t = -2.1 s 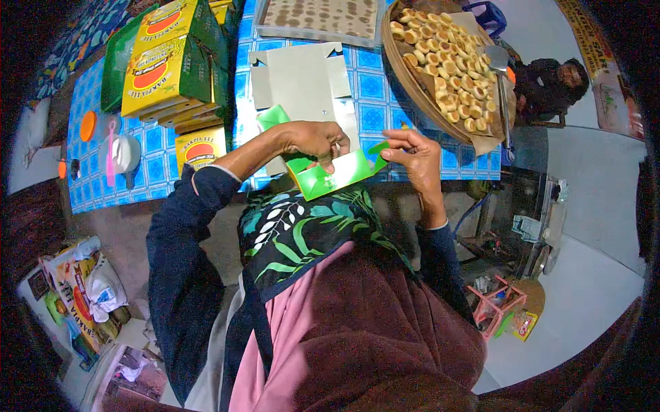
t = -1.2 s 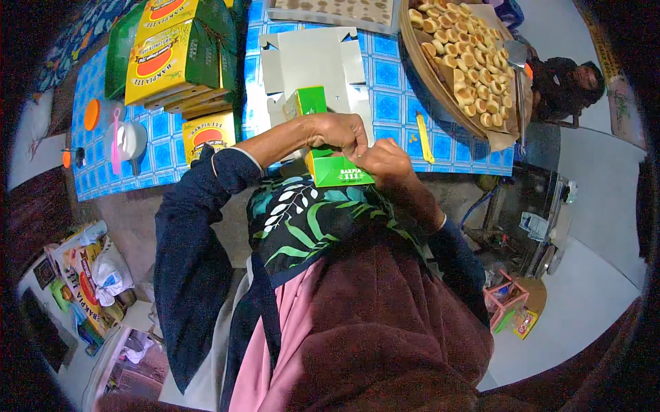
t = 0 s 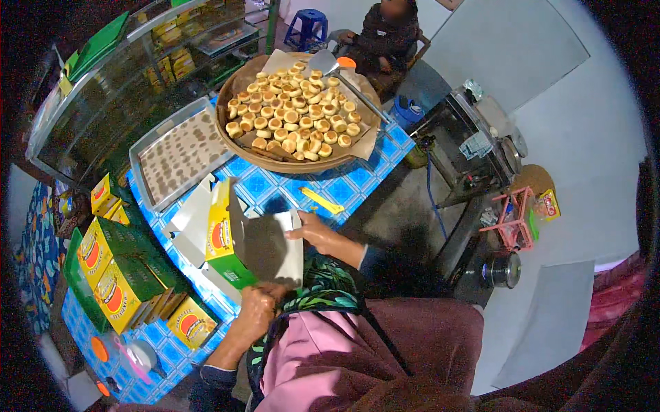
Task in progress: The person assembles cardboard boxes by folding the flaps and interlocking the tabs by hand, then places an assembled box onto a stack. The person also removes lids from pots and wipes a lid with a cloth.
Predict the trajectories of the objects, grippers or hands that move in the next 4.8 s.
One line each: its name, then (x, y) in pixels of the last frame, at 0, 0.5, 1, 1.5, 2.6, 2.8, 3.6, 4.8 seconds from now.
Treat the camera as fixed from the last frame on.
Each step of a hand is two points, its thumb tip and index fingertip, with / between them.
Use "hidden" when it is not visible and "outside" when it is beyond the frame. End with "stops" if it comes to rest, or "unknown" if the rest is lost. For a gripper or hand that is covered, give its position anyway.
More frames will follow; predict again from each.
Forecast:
green and yellow cardboard box: (247, 242) (234, 264) (237, 273) (236, 277) (241, 278) (242, 276) (239, 254) (238, 261)
yellow utility knife: (322, 201) (322, 201) (322, 201) (322, 201) (322, 201) (322, 201) (316, 195) (287, 258)
left hand: (277, 299)/(284, 289) (240, 241)/(242, 242) (258, 258)/(256, 255) (260, 268)/(258, 265) (266, 268)/(266, 265) (265, 269)/(267, 268) (265, 259)/(264, 255) (275, 262)/(275, 262)
right hand: (285, 234)/(289, 209) (272, 252)/(251, 236) (281, 265)/(272, 254) (272, 277)/(273, 268) (279, 272)/(280, 266) (277, 270)/(274, 264) (318, 203)/(320, 191) (307, 272)/(290, 246)

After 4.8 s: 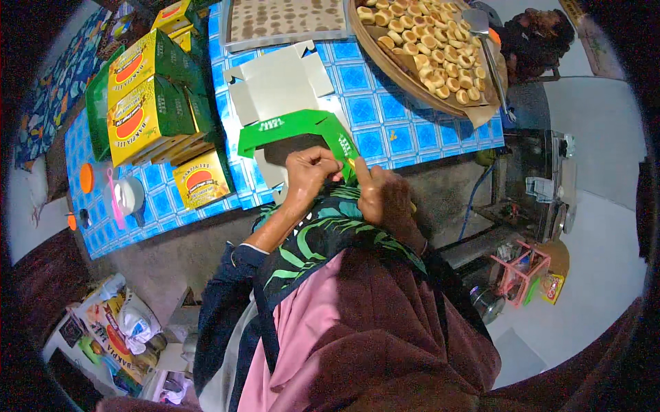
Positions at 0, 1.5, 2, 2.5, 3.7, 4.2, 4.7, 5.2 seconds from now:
green and yellow cardboard box: (299, 139) (298, 142) (298, 133) (298, 125) (303, 132) (303, 131) (301, 133) (296, 129)
yellow utility knife: (354, 165) (342, 150) (394, 130) (396, 148) stops
left hand: (338, 162)/(338, 162) (332, 151)/(331, 151) (323, 138)/(324, 142) (324, 129)/(324, 133) (341, 147)/(340, 139) (341, 144)/(342, 141) (342, 146)/(342, 147) (336, 143)/(341, 138)
right hand: (362, 191)/(362, 156) (357, 168)/(351, 143) (393, 135)/(397, 119) (349, 177)/(354, 154) (353, 156)/(353, 146) (353, 153)/(352, 141) (350, 152)/(350, 143) (339, 157)/(355, 132)

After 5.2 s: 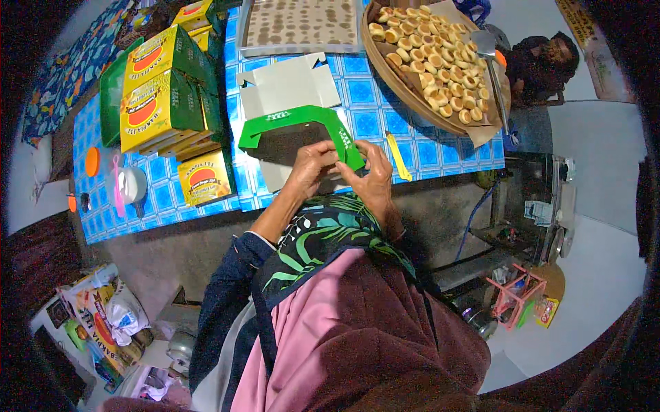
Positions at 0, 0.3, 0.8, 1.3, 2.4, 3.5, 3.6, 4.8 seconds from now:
green and yellow cardboard box: (301, 136) (296, 134) (328, 135) (333, 165) (331, 178) (330, 163) (328, 164) (333, 183)
left hand: (339, 153)/(344, 148) (340, 155)/(346, 149) (323, 156)/(331, 141) (314, 179)/(319, 176) (329, 181)/(336, 179) (336, 156)/(342, 149) (334, 159)/(340, 153) (350, 176)/(359, 172)
right hand: (341, 166)/(357, 143) (339, 166)/(354, 144) (349, 156)/(347, 143) (356, 165)/(353, 161) (341, 188)/(336, 175) (371, 128)/(372, 113) (368, 134)/(368, 120) (368, 179)/(376, 171)

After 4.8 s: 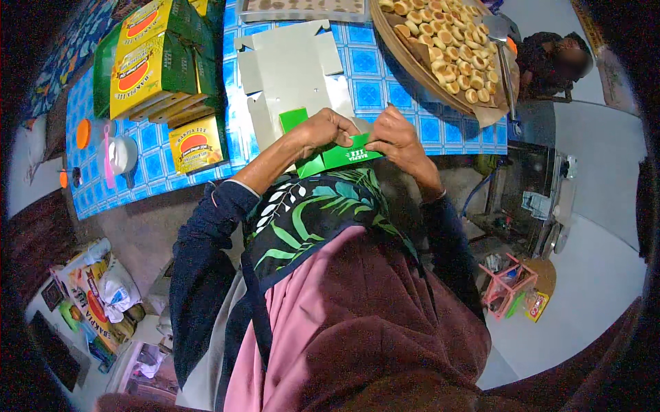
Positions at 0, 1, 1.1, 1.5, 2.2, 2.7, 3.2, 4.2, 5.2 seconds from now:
green and yellow cardboard box: (330, 151) (324, 154) (323, 155) (322, 155) (321, 156) (321, 156) (323, 155) (320, 125) (318, 130)
yellow utility knife: (397, 115) (397, 115) (397, 115) (397, 115) (397, 115) (397, 115) (397, 115) (355, 105) (329, 101)
left hand: (348, 145)/(358, 142) (348, 152)/(359, 148) (346, 153)/(357, 148) (344, 150)/(355, 147) (345, 152)/(353, 151) (343, 147)/(353, 149) (353, 154)/(359, 152) (321, 104)/(320, 96) (316, 110)/(316, 106)
right hand: (368, 149)/(376, 140) (367, 153)/(376, 151) (366, 153)/(375, 151) (365, 158)/(368, 153) (367, 159)/(372, 154) (361, 161)/(363, 153) (368, 155)/(365, 149) (354, 121)/(356, 97) (346, 127)/(343, 99)

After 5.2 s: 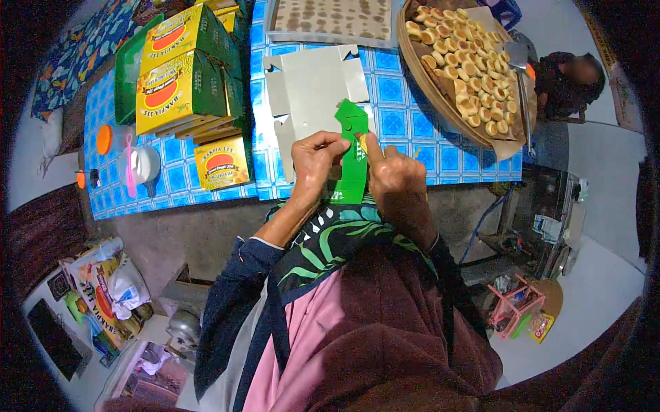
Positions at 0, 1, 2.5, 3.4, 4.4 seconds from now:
green and yellow cardboard box: (349, 163) (351, 165) (348, 182) (338, 179) (336, 181)
yellow utility knife: (365, 144) (364, 154) (417, 151) stops
left hand: (347, 143)/(348, 139) (346, 143)/(346, 142) (368, 174)/(378, 176) (358, 175)/(369, 177) (359, 176)/(367, 175)
right hand: (375, 163)/(375, 136) (372, 175)/(376, 148) (388, 187)/(392, 179) (377, 190)/(371, 184) (372, 196)/(370, 194)

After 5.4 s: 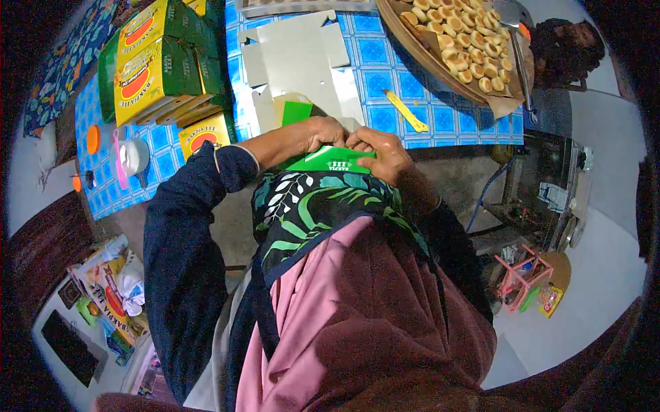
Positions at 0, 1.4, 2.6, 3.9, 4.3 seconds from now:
green and yellow cardboard box: (320, 149) (313, 122) (320, 91) (209, 145) (187, 143)
left hand: (345, 155)/(353, 150) (281, 157)/(276, 132) (300, 95)/(288, 100) (178, 141)/(184, 136) (184, 122)/(196, 123)
right hand: (359, 159)/(352, 147) (345, 128)/(347, 104) (337, 97)/(344, 73) (210, 144)/(229, 114) (230, 158)/(241, 131)

